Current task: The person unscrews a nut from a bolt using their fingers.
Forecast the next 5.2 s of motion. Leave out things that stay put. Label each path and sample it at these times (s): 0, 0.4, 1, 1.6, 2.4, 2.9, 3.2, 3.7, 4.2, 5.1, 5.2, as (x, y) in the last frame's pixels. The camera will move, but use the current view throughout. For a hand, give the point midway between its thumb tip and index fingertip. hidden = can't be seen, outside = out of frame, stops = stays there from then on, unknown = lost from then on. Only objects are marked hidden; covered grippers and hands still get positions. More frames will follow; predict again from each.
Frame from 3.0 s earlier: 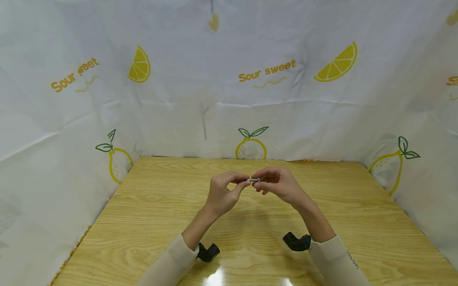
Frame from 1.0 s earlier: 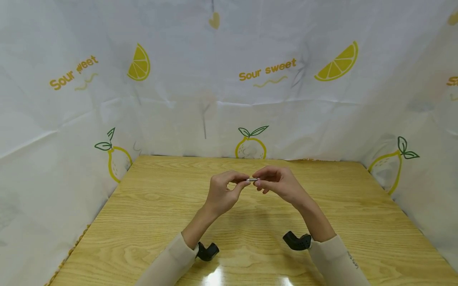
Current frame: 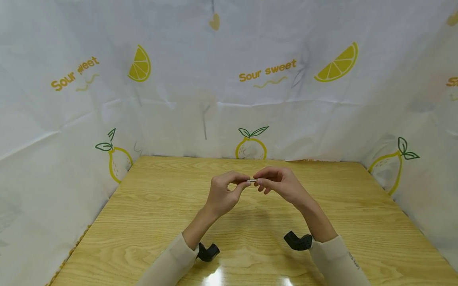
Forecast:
silver metal bolt: (252, 180) (253, 181) (253, 179) (253, 180) (251, 177) (249, 177) (244, 178) (232, 186) (232, 192) stops
small silver nut: (257, 180) (259, 181) (259, 179) (261, 180) (263, 172) (263, 171) stops
left hand: (256, 182) (256, 182) (256, 182) (256, 181) (254, 180) (252, 179) (248, 179) (237, 185) (236, 193) stops
right hand: (261, 181) (262, 182) (262, 182) (263, 181) (269, 173) (269, 171) stops

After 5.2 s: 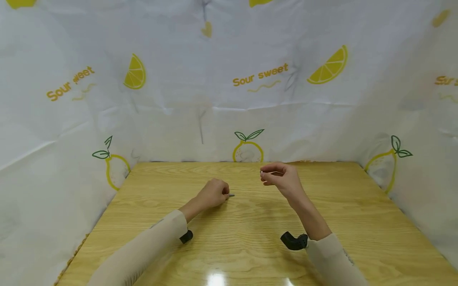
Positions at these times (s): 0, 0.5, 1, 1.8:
small silver nut: (262, 172) (253, 176) (248, 189) hidden
right hand: (268, 172) (257, 177) (253, 191) (252, 196)

